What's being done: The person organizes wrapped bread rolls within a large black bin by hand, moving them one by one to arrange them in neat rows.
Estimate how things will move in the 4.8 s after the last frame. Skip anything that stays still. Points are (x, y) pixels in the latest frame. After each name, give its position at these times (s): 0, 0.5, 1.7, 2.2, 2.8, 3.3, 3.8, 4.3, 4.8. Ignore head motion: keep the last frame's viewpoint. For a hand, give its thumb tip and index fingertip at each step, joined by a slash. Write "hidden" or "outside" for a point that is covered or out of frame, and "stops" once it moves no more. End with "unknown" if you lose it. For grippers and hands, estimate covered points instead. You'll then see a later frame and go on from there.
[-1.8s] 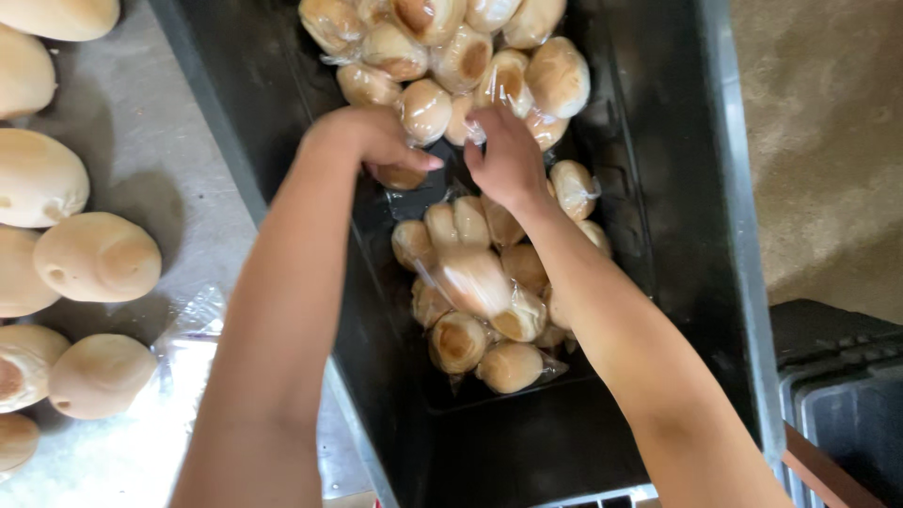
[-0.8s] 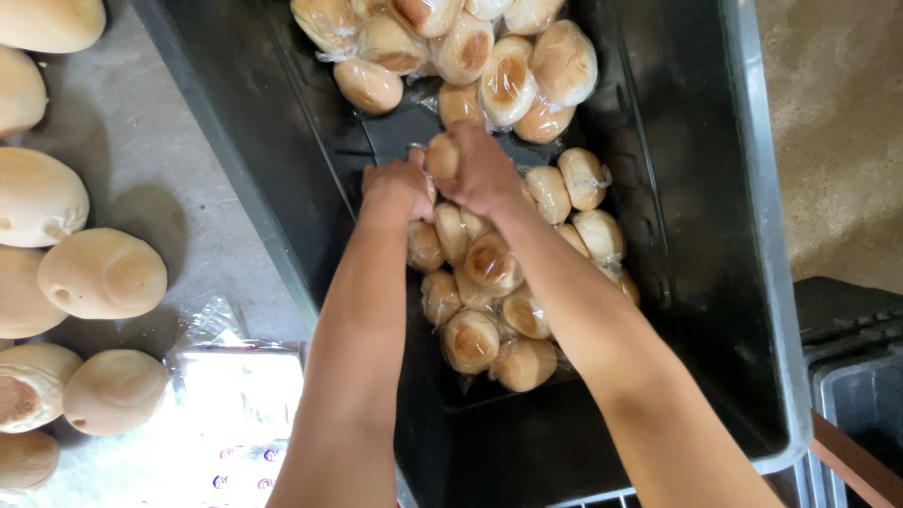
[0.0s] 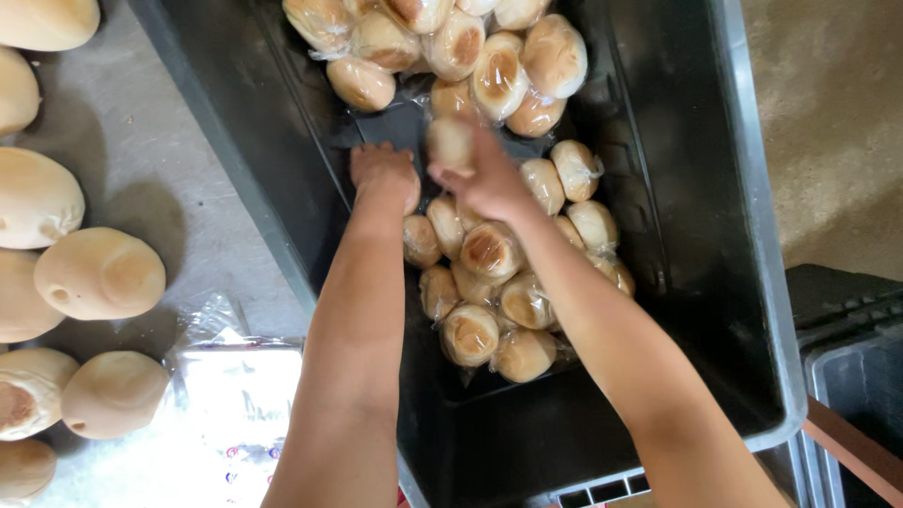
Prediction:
pale wrapped bread roll: (450, 145) (445, 161) (474, 145) (481, 155) (469, 160) (460, 163) stops
large golden wrapped roll: (555, 55) (555, 55) (555, 55) (529, 92) (533, 265) (587, 323) (584, 378) (482, 376) (482, 376)
pale wrapped roll with toasted base: (536, 111) (536, 111) (532, 119) (542, 123) (554, 128) (559, 120) (545, 150) (564, 117) (545, 125)
round wrapped bread roll: (526, 301) (526, 301) (526, 301) (526, 301) (526, 301) (526, 301) (526, 301) (513, 309) (501, 317)
left hand: (404, 191)/(405, 161) (457, 187)/(438, 136) (493, 177)/(466, 111) (478, 154)/(467, 124) (527, 165)/(511, 109) (562, 158)/(582, 91) (541, 140)/(571, 102) (576, 143)/(564, 95) (534, 136)/(560, 96)
right hand: (440, 172)/(459, 122) (453, 135)/(475, 104) (523, 136)/(543, 115) (507, 114)/(562, 68) (556, 266)/(516, 227) (621, 338)/(564, 263) (617, 387)/(540, 336) (499, 296)/(504, 292) (521, 334)/(503, 281)

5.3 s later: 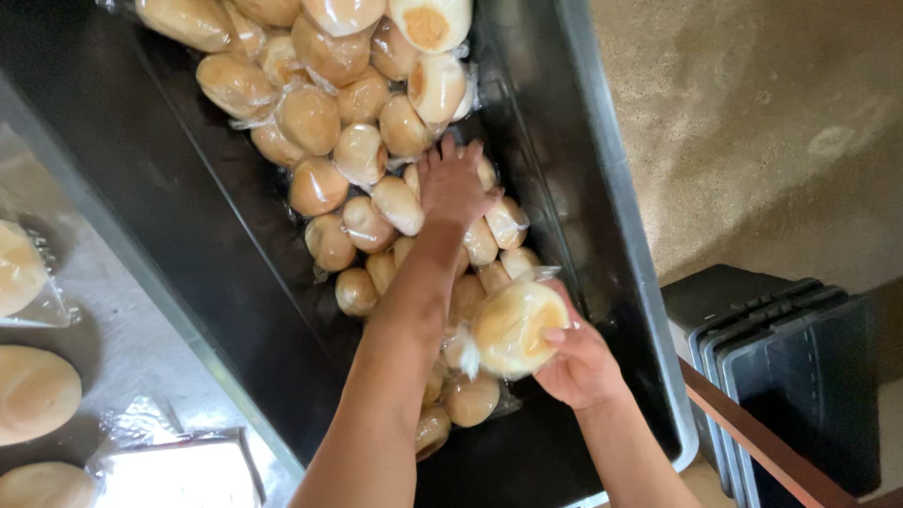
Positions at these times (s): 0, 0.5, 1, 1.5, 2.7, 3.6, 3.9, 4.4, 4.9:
pale wrapped roll with toasted base: (480, 174) (473, 173) (471, 175) (469, 175) hidden hidden hidden (458, 176) (458, 176)
round wrapped bread roll: (518, 327) (525, 284) (504, 295) (474, 342) stops
wrapped roll with browned base: (419, 382) (419, 382) (419, 382) (422, 388) (470, 144) (482, 164) stops
white wrapped roll with brown base: (360, 152) (360, 152) (360, 152) (360, 152) (360, 152) (360, 152) (360, 152) (327, 152) (376, 177)
left hand: (503, 193)/(482, 139) (485, 205)/(467, 147) (481, 205)/(462, 147) (477, 202)/(460, 147) (454, 192)/(444, 154) (336, 226)/(340, 201) (328, 214)/(323, 204) (318, 196)/(304, 175) (312, 149)/(289, 119)
right hand: (541, 335)/(530, 282) (541, 296)/(544, 246) (503, 289)/(504, 261) (416, 398)/(403, 361) (454, 167)/(479, 138) (384, 225)/(379, 192) (411, 225)/(413, 203) (334, 171)/(330, 115) (323, 171)/(325, 102)

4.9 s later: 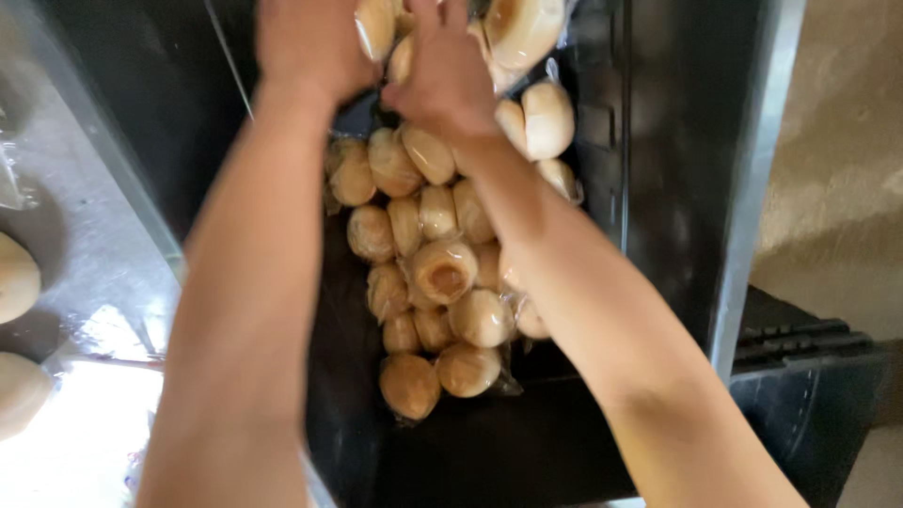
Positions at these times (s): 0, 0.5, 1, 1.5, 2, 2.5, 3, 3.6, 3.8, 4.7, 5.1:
orange-brown wrapped roll: (374, 89) (377, 84) (367, 134) (358, 123) (346, 111) stops
white wrapped roll with brown base: (466, 135) (540, 208) stops
wrapped roll with dark base: (480, 54) (480, 52) (479, 50) (481, 269) (472, 342) stops
cream wrapped bread roll: (525, 24) (525, 24) (525, 24) (525, 24) (492, 75) (471, 70) (459, 63) (475, 68) (491, 57) (587, 71) (587, 71)
golden wrapped bread roll: hidden (448, 16) (448, 16) (448, 16) (435, 35) (412, 104) (410, 119) (411, 121) (407, 115) (389, 91) (389, 91)
large yellowish wrapped roll: hidden hidden hidden hidden (553, 30) (553, 30) (553, 30) (515, 62) (539, 110) (528, 352) (535, 313)
white wrapped roll with orange spot: hidden hidden hidden hidden hidden hidden hidden (562, 20) (562, 20) (555, 102) (568, 86)
left hand: (374, 58)/(355, 11) (379, 106)/(341, 30) (401, 106)/(361, 60) (424, 71)/(397, 34) (430, 72)/outside (410, 71)/(415, 56) (459, 121)/(456, 32) (468, 87)/(466, 29) (466, 54)/(461, 5) (513, 135)/(543, 74) (543, 125)/(569, 36)
right hand: (385, 91)/(411, 2) (440, 122)/(453, 40) (457, 110)/(474, 29) (495, 126)/(503, 134) (470, 101)/(528, 47) (463, 100)/(489, 46) (478, 118)/(476, 115) (487, 76)/(548, 39) (541, 124)/(572, 83) (553, 366)/(509, 294) (554, 330)/(539, 262)

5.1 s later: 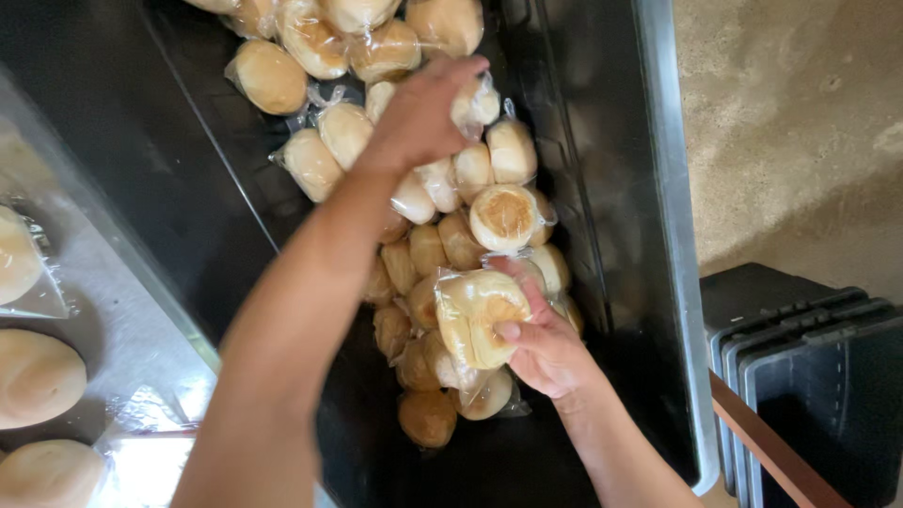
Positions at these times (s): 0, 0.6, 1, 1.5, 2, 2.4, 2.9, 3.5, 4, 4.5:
large yellowish wrapped roll: (480, 317) (478, 339) (486, 337) (489, 326) (487, 317) (458, 92) (483, 83) (489, 89) (487, 90) hidden
white wrapped roll with orange spot: (476, 103) (407, 252) stops
golden wrapped bread roll: (384, 51) (407, 47) (430, 66) (440, 102) (457, 104) (434, 107) hidden hidden hidden hidden
pale wrapped roll with orange base: hidden hidden hidden hidden hidden hidden hidden outside (491, 250) (461, 71)
left hand: (481, 139)/(485, 55) (412, 91)/(385, 11) (429, 92)/(406, 29) (413, 125)/(454, 84) (468, 144)/(456, 68) (450, 146)/(433, 70) (470, 102)/(451, 49) (495, 121)/(461, 66) (495, 130)/(481, 69) (464, 122)/(451, 65)
right hand: (507, 331)/(492, 268) (499, 354)/(477, 284) (508, 346)/(475, 283) (511, 332)/(479, 279) (498, 336)/(502, 262) (457, 102)/(485, 41) (475, 70)/(486, 67) outside (481, 264)/(514, 202) (460, 137)/(447, 82)

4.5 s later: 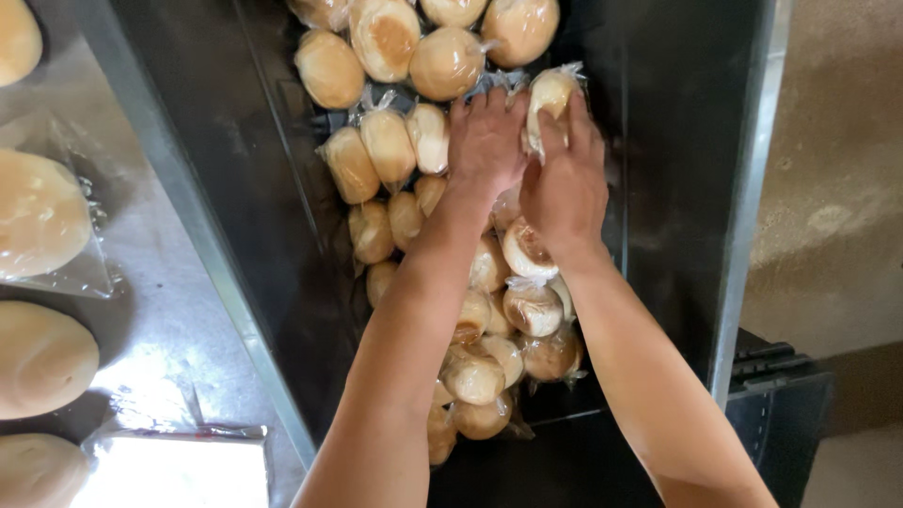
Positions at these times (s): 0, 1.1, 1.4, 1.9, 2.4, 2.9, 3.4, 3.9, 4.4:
large yellowish wrapped roll: hidden (507, 133) hidden hidden hidden hidden hidden (515, 153) (515, 153)
pale wrapped roll with orange base: (550, 107) (542, 102) (560, 126) stops
tan wrapped bread roll: (329, 68) (329, 68) (338, 77) (357, 94) (375, 112) (364, 120) (353, 127) stops
oval wrapped roll with toasted patch: (384, 35) (384, 35) (384, 35) (414, 42) (411, 71) (403, 69) (390, 85) (376, 102) (376, 102)
round golden wrapped roll: (446, 63) (446, 63) (444, 73) (514, 104) (535, 60) (442, 59) (449, 61) hidden hidden
large tan wrapped roll: (519, 27) (519, 27) (519, 27) (519, 27) (519, 27) (519, 27) (549, 35) (502, 80) (545, 361)
left hand: (524, 152)/(523, 96) (442, 147)/(418, 112) (374, 90)/(347, 31) (417, 68)/(381, 19) (395, 67)/(415, 32) (362, 82)/(386, 19) (464, 107)/(462, 22) (473, 71)/(453, 56) (495, 87)/(463, 60)
right hand: (532, 168)/(537, 115) (486, 164)/(485, 116) (449, 96)/(461, 45) (579, 67)/(522, 66) (501, 82)/(562, 46) (450, 59)/(465, 31) (482, 73)/(501, 27) (507, 65)/(548, 54) (587, 350)/(516, 302)

